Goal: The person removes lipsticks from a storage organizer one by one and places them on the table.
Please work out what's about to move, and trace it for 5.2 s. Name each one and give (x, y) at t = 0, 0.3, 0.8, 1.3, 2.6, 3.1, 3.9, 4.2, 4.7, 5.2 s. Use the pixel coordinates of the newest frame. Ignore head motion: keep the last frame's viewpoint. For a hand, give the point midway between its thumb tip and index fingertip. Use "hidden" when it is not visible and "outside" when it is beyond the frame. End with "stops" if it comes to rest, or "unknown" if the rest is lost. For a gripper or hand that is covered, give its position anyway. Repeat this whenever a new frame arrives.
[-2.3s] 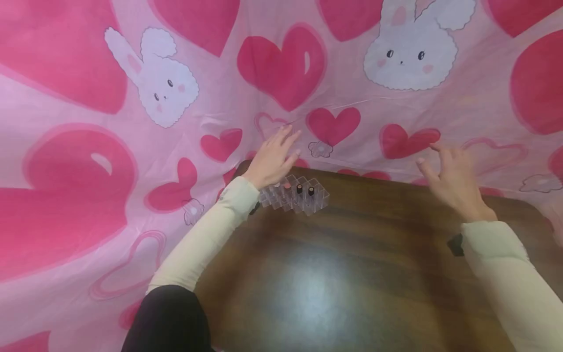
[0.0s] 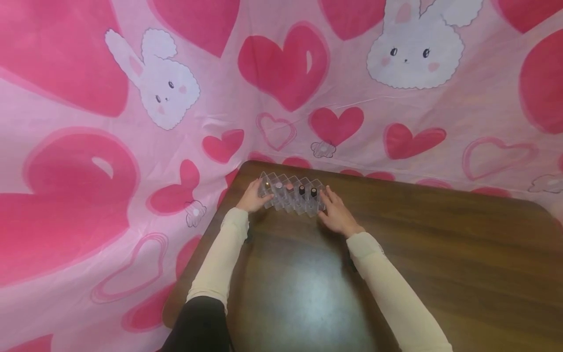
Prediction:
clear plastic lipstick organizer: (293, 195) (293, 195) (293, 195) (293, 195) (295, 195) (297, 196) (300, 199) (301, 200) (305, 203) (310, 205)
black lipstick with gold top: (314, 193) (314, 193) (314, 193) (314, 192) (317, 194) (318, 195) (322, 197) (324, 198) (329, 201) (335, 203)
black lipstick with pale gold top: (302, 191) (302, 191) (301, 191) (302, 191) (304, 192) (306, 193) (310, 196) (311, 197) (316, 198) (321, 201)
right hand: (321, 202) (319, 203) (318, 207) (318, 208) (321, 210) (323, 212) (327, 214) (329, 216) (335, 217) (340, 219)

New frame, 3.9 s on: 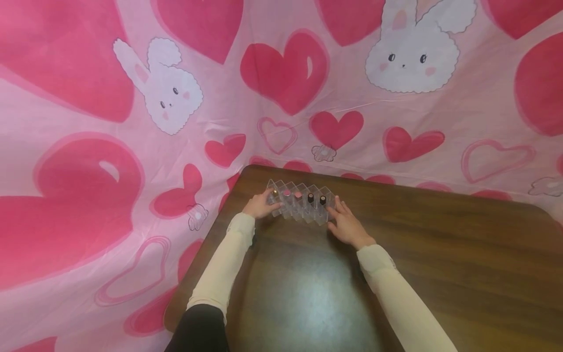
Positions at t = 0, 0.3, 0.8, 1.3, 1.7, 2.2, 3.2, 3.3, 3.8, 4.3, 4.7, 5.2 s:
clear plastic lipstick organizer: (301, 201) (302, 203) (306, 205) (311, 207) (314, 209) (320, 212) (331, 220) (332, 220) (338, 224) (344, 228) stops
black lipstick with gold top: (323, 199) (325, 201) (330, 203) (335, 205) (339, 207) (345, 209) (358, 218) (360, 219) (367, 223) (374, 229) stops
black lipstick with pale gold top: (311, 198) (312, 200) (317, 201) (322, 203) (326, 205) (332, 208) (344, 215) (346, 217) (352, 221) (358, 226) stops
left hand: (277, 197) (278, 198) (281, 202) (284, 202) (287, 204) (292, 207) (302, 215) (303, 216) (309, 221) (315, 225) stops
right hand: (328, 217) (330, 218) (336, 220) (341, 221) (345, 224) (351, 226) (364, 237) (366, 237) (373, 242) (379, 247) stops

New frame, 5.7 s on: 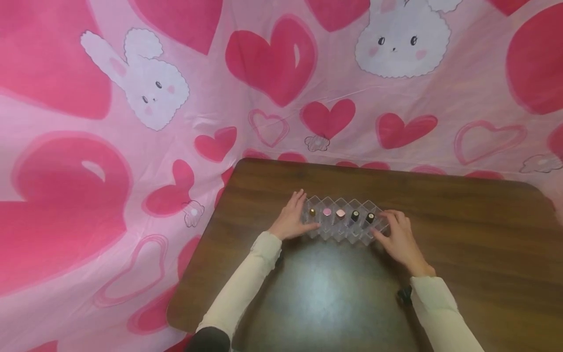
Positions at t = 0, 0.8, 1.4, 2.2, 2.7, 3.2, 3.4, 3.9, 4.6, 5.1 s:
right hand: (378, 224) (369, 220) (370, 221) (370, 221) (370, 221) (371, 221) (371, 220) (373, 217) (375, 213) (377, 212)

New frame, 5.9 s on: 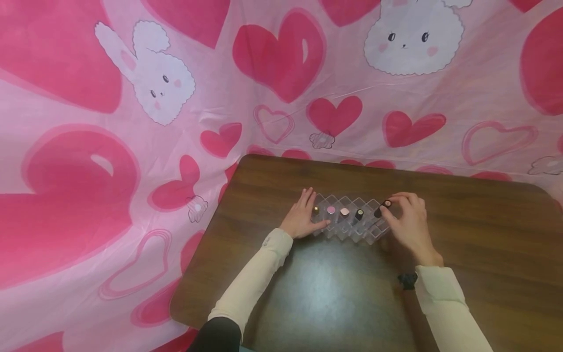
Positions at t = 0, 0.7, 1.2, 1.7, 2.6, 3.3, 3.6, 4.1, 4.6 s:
black lipstick with gold top: (384, 208) (388, 207) (396, 205) (403, 205) (411, 209) (410, 212) stops
right hand: (388, 207) (395, 205) (403, 204) (410, 204) (418, 209) (416, 212) (415, 212) stops

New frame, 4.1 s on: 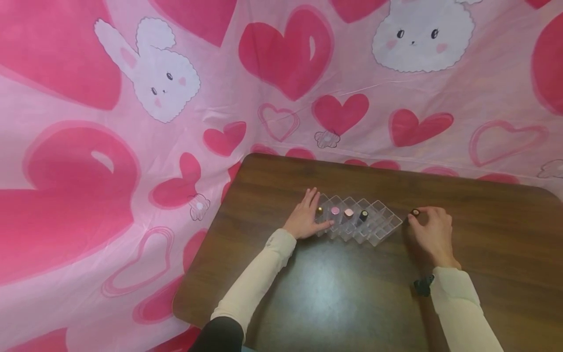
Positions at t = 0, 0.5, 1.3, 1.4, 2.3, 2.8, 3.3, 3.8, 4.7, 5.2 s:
right hand: (419, 215) (418, 215) (419, 216) (419, 215) (418, 215) (414, 206) (392, 206) (374, 213) (367, 219) (367, 219)

